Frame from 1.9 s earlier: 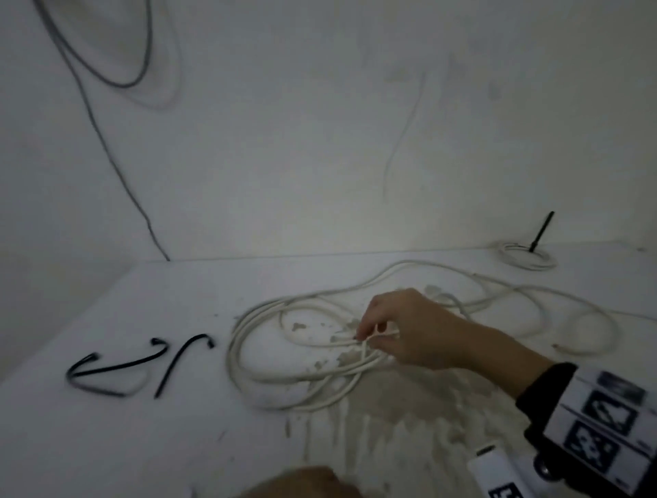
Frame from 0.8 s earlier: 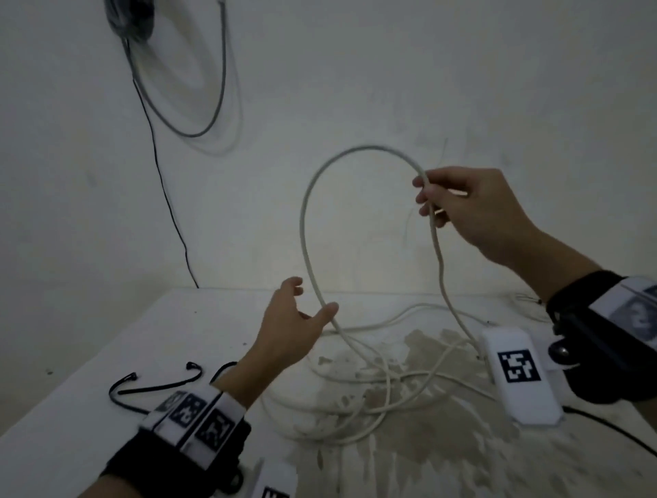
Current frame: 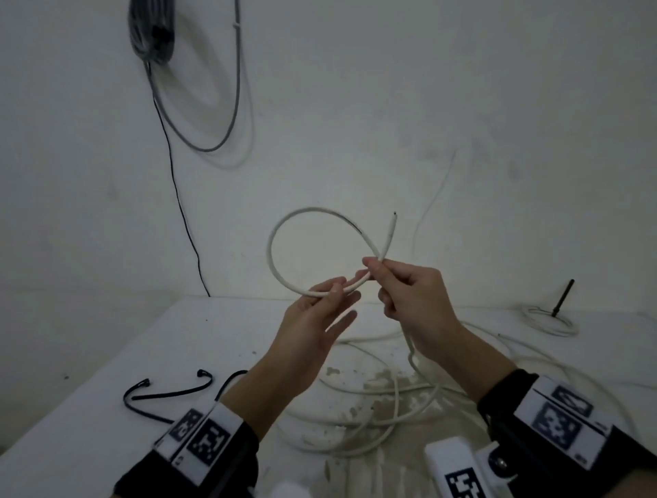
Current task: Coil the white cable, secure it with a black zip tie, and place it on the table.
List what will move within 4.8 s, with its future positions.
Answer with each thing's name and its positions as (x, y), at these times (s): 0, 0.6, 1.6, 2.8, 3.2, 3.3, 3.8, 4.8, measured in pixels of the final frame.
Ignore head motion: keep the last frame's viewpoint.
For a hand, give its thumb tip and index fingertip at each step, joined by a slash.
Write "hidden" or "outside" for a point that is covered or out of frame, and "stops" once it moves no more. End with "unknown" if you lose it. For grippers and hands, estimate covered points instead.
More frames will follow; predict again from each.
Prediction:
white cable: (378, 261) (380, 349) (404, 372) (360, 410) (365, 415) (365, 404) (277, 236) (369, 346)
left hand: (337, 281)/(350, 280) (315, 290)/(339, 305) (325, 302)/(348, 306) (329, 292)/(318, 340) (340, 303)/(330, 335) (337, 291)/(317, 319) (177, 196)/(186, 217) (324, 271)/(305, 297)
right hand: (369, 260)/(358, 270) (362, 301)/(339, 307) (381, 305)/(369, 308) (358, 307)/(346, 318) (359, 299)/(350, 319) (360, 293)/(350, 314) (389, 322)/(387, 335) (357, 266)/(339, 308)

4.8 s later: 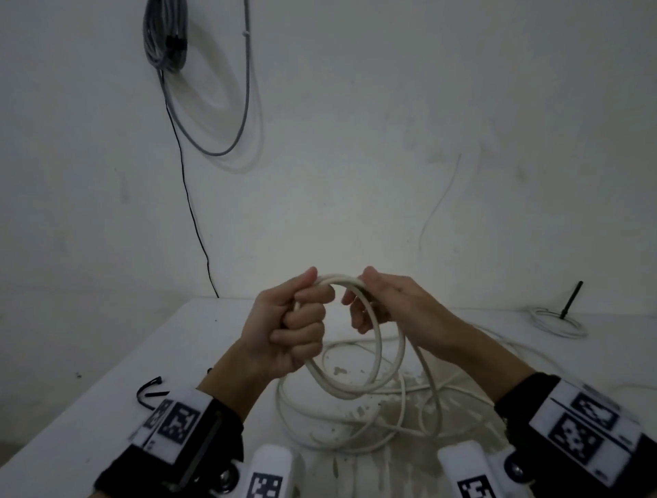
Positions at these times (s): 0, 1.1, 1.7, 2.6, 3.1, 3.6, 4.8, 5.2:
white cable: (376, 344) (369, 342) (358, 344) (321, 249) (285, 241) (348, 381) (383, 337) (345, 313)
left hand: (332, 271)/(314, 296) (349, 280)/(346, 301) (332, 297)/(341, 305) (238, 209)/(234, 233) (304, 240)/(315, 264) (387, 319)/(337, 344) (357, 277)/(374, 286) (295, 270)/(289, 289)
right hand: (364, 266)/(346, 307) (384, 256)/(370, 289) (364, 287)/(358, 309) (376, 330)/(362, 340) (339, 335)/(340, 333) (356, 325)/(365, 328) (389, 314)/(374, 314) (372, 342)/(364, 303)

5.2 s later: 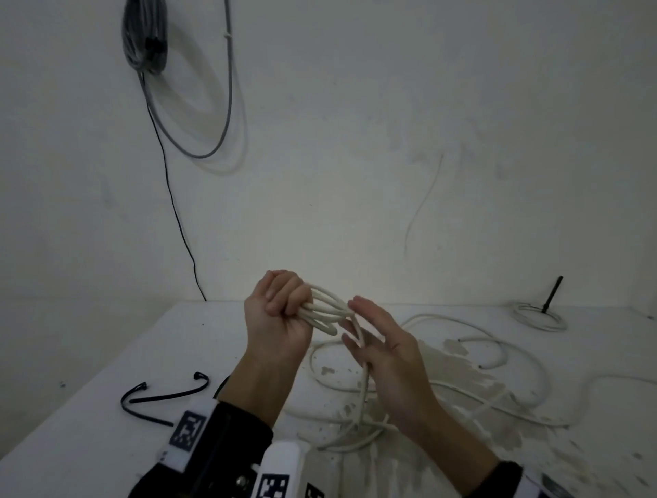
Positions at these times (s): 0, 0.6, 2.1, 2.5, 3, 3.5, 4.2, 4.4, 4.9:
white cable: (328, 311) (323, 312) (359, 381) (349, 353) (339, 311) (343, 324) (298, 436) (302, 431) (305, 437)
left hand: (279, 271)/(271, 289) (272, 247)/(280, 266) unknown
right hand: (356, 339)/(347, 302) (340, 346)/(335, 340) (360, 312)/(342, 284) (356, 294)/(372, 342) (405, 286)/(362, 309) (385, 290)/(360, 330) (292, 370)/(277, 365) (288, 375)/(283, 367) (282, 362)/(273, 364)

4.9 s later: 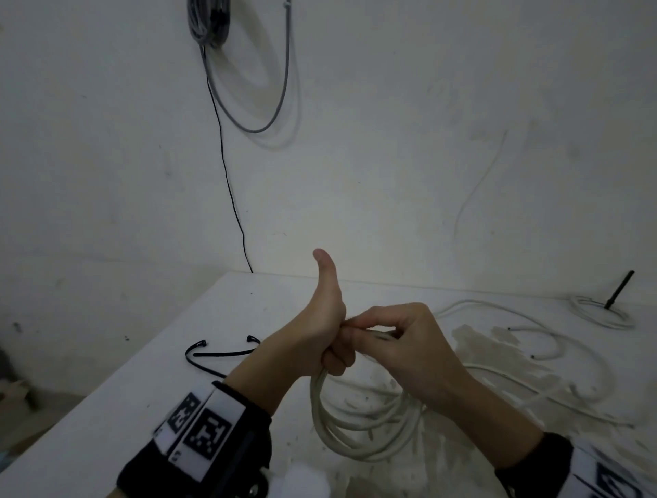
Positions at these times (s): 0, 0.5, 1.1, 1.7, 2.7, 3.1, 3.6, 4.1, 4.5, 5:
white cable: (366, 398) (389, 346) (372, 350) (315, 363) (216, 397) (238, 380) (289, 376) (304, 371) (313, 362) (344, 354)
black zip tie: hidden hidden hidden hidden (275, 345) (266, 309) (292, 290) (307, 369) (321, 360) (329, 338)
left hand: (330, 249)/(364, 318) (361, 278)/(387, 317) (362, 287)/(364, 326) (301, 290)/(303, 301) (213, 339)/(212, 370) (240, 329)/(238, 357) (301, 327)/(290, 352) (321, 325)/(301, 342) (333, 316)/(320, 326) (340, 290)/(338, 326)
right hand: (346, 327)/(337, 329) (388, 280)/(385, 277) (382, 296)/(371, 311) (321, 310)/(305, 309) (291, 347)/(300, 340) (282, 306)/(289, 311) (313, 287)/(323, 297) (323, 310)/(324, 321) (340, 305)/(332, 312) (337, 311)/(327, 283)

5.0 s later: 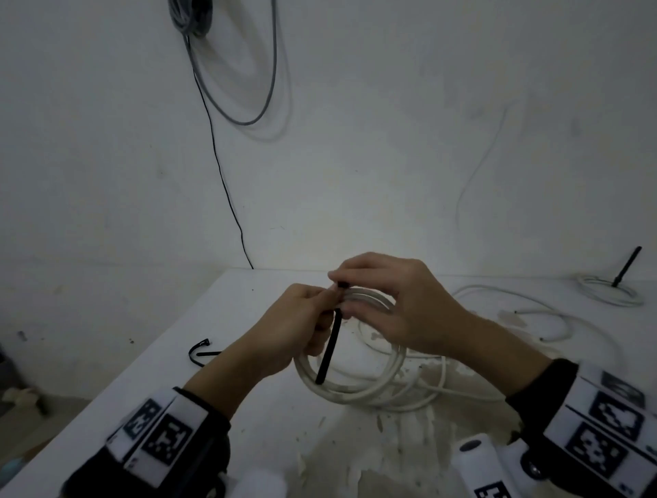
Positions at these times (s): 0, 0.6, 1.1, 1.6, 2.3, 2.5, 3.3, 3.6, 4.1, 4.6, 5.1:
white cable: (350, 346) (377, 346) (391, 335) (382, 319) (378, 301) (380, 304) (386, 335) (385, 338) (382, 345) (382, 330) (381, 334)
black zip tie: (334, 331) (372, 256) (386, 243) (389, 255) (370, 271) (373, 272) (380, 276) (382, 276) (379, 285) (375, 281) (373, 285)
left hand: (343, 281)/(342, 318) (357, 277)/(368, 305) (359, 257)/(385, 295) (350, 263)/(366, 282) (343, 243)/(362, 272) (347, 245)/(351, 271) (365, 266)/(374, 285) (362, 268)/(364, 289) (370, 270)/(367, 295) (362, 260)/(372, 283) (359, 264)/(362, 282)
right hand: (341, 303)/(329, 274) (370, 270)/(366, 273) (383, 253)/(387, 258) (388, 250)/(374, 242) (381, 269)/(388, 299) (380, 270)/(390, 301) (386, 273)/(400, 305) (386, 273)/(405, 304) (370, 284)/(364, 298) (361, 280)/(375, 277) (380, 294)/(357, 270)

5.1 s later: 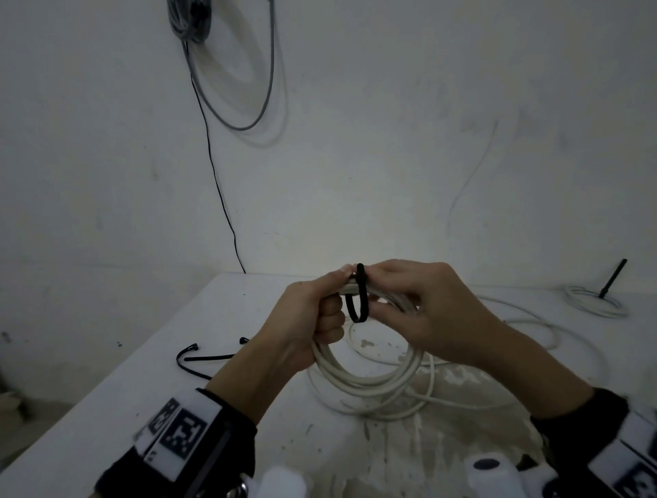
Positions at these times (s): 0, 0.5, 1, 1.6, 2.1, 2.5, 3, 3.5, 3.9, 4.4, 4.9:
white cable: (368, 342) (373, 349) (366, 349) (360, 349) (352, 345) (364, 346) (370, 326) (382, 322) (387, 326) (376, 299) (381, 308)
black zip tie: (360, 293) (370, 303) (366, 306) (373, 310) (382, 283) (376, 308) (389, 308) (395, 295) (394, 297) (384, 293) (389, 298)
left hand: (347, 271)/(350, 289) (357, 281)/(369, 305) (362, 278)/(364, 318) (372, 284)/(364, 325) (365, 277)/(345, 312) (366, 284)/(360, 320) (378, 278)/(368, 304) (383, 276)/(377, 295) (392, 269)/(379, 306) (381, 256)/(369, 277) (389, 278)/(386, 289)
right hand: (368, 301)/(345, 277) (373, 296)/(374, 309) (375, 305)/(369, 293) (376, 296)/(379, 303) (402, 256)/(398, 261) (382, 297)/(397, 309) (385, 311)/(383, 314) (396, 311)/(393, 316) (396, 311)/(388, 319) (386, 292)/(374, 311) (384, 298)/(387, 308)

